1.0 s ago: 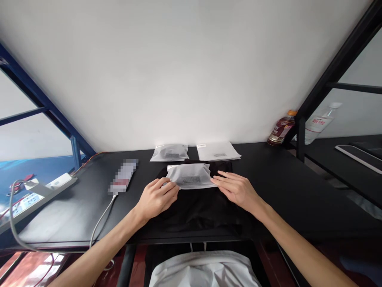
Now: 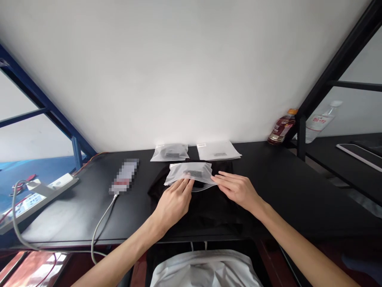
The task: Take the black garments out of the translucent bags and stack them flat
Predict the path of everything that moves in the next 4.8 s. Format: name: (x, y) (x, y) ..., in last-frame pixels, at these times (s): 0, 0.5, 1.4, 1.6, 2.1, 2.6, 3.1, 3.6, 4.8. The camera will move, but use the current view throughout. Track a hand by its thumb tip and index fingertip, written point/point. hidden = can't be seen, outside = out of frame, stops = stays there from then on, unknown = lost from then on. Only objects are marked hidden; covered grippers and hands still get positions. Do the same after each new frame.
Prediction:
translucent zip bag: (190, 174) (192, 174) (192, 172) (193, 170) (214, 153) (216, 151) stops
black garment: (190, 175) (190, 175) (199, 199) (200, 198) (200, 198) (200, 197) (202, 194) (209, 189) (217, 186)
left hand: (188, 191)/(199, 178) (193, 184)/(197, 180) (179, 217)/(198, 219) (179, 218)/(198, 219) (179, 219)/(199, 218) (177, 220)/(206, 210) (188, 201)/(203, 188) (212, 190)/(209, 170) (212, 194)/(215, 181)
right hand: (220, 181)/(208, 179) (218, 182)/(208, 180) (220, 179)/(209, 174) (220, 178)/(209, 175) (231, 164)/(227, 154) (213, 169)/(213, 160) (219, 175)/(214, 166) (228, 180)/(221, 172) (234, 180)/(225, 172)

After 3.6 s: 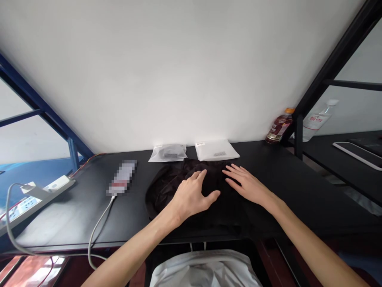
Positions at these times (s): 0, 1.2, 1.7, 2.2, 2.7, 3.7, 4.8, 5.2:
black garment: (208, 190) (216, 186) (220, 184) (218, 185) (202, 191) (193, 189) (195, 189) (196, 194)
left hand: (210, 191)/(207, 170) (210, 195)/(213, 181) (227, 198)/(221, 188) (207, 179)/(208, 181) (172, 194)/(171, 196) (165, 173)/(161, 177) (166, 191)/(172, 185) (157, 205)/(165, 209)
right hand: (226, 180)/(219, 172) (233, 180)/(223, 172) (232, 183)/(222, 176) (233, 188)/(222, 178) (234, 189)/(221, 178) (228, 191)/(219, 179) (227, 190)/(219, 190) (237, 199)/(230, 206)

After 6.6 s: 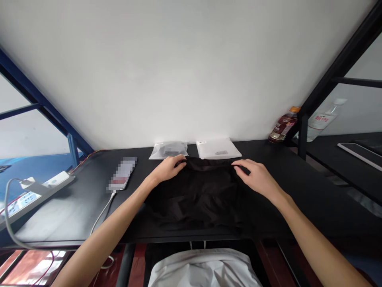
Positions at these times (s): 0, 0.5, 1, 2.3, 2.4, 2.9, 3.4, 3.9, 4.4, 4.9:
translucent zip bag: (169, 150) (169, 150) (169, 150) (169, 150) (169, 150) (170, 150) (180, 156) (184, 169) stops
black garment: (206, 180) (204, 180) (197, 186) stops
left hand: (185, 164)/(187, 165) (185, 163)/(188, 155) (194, 192)/(197, 175) (185, 172)/(187, 166) (178, 165)/(182, 158) (168, 158)/(175, 149) (179, 165)/(185, 155) (187, 181)/(196, 173) (201, 185)/(202, 181) (201, 187)/(202, 186)
right hand: (236, 167)/(230, 167) (231, 165)/(225, 161) (209, 181)/(202, 173) (205, 194)/(200, 176) (205, 195)/(200, 176) unknown

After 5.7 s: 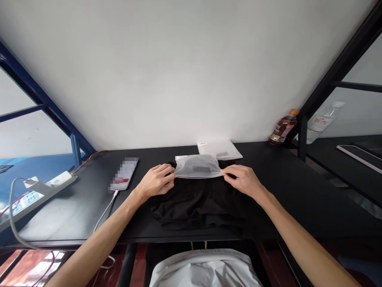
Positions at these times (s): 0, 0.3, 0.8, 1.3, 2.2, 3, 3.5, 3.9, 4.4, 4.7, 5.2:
translucent zip bag: (198, 167) (198, 167) (196, 164) (196, 165) (197, 164) (214, 153) (219, 150) stops
black garment: (198, 167) (198, 167) (196, 166) (196, 167) (199, 188) (201, 186) (202, 185) (202, 184) (206, 181) (208, 180) (223, 180)
left hand: (172, 177)/(173, 181) (183, 185)/(189, 183) (196, 179)/(203, 169) (195, 176)/(197, 175) (188, 198)/(199, 202) (183, 199)/(197, 200) (186, 192)/(197, 193) (182, 185)/(193, 183) (187, 198)/(206, 183) (190, 189)/(203, 181) (233, 189)/(229, 175)
right hand: (226, 172)/(218, 174) (224, 173)/(218, 174) (220, 174)/(212, 175) (220, 174)/(214, 175) (218, 175)/(209, 169) (215, 169)/(209, 161) (215, 164)/(216, 157) (219, 174)/(214, 168) (228, 181)/(218, 171) (228, 182)/(219, 174) (235, 176)/(226, 168)

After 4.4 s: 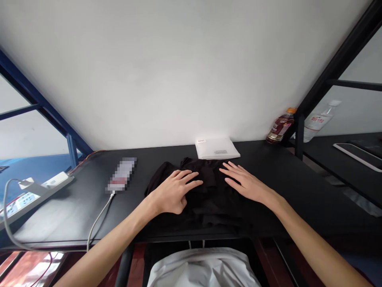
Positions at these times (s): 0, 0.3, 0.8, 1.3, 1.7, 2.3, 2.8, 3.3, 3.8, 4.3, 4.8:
black garment: (204, 181) (205, 180) (220, 179) (219, 178) (206, 178) (207, 182) (207, 183) (192, 183) (194, 183) (197, 184) (199, 199)
left hand: (184, 197)/(203, 183) (188, 189)/(200, 180) (230, 188)/(226, 174) (211, 178)/(210, 177) (183, 175)/(188, 167) (191, 184)/(195, 177) (200, 185)/(193, 185) (152, 174)/(152, 175) (170, 177)/(171, 174) (171, 186)/(172, 188) (167, 210)/(174, 214)
right hand: (225, 180)/(216, 171) (225, 181)/(217, 173) (232, 176)/(223, 167) (229, 176)/(221, 165) (227, 183)/(217, 171) (225, 186)/(215, 177) (222, 187)/(215, 177) (224, 186)/(215, 177) (224, 186)/(216, 177) (231, 187)/(221, 187) (242, 208)/(234, 216)

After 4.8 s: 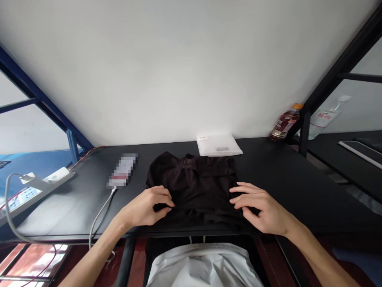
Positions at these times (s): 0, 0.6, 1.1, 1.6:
black garment: (200, 195) (202, 188) (207, 178) (205, 177)
left hand: (168, 206)/(175, 210) (175, 179)/(175, 183) (187, 161)/(192, 160) (186, 157)/(187, 151)
right hand: (243, 205)/(236, 213) (239, 187)/(230, 187) (235, 164)/(229, 165) (232, 163)/(230, 164)

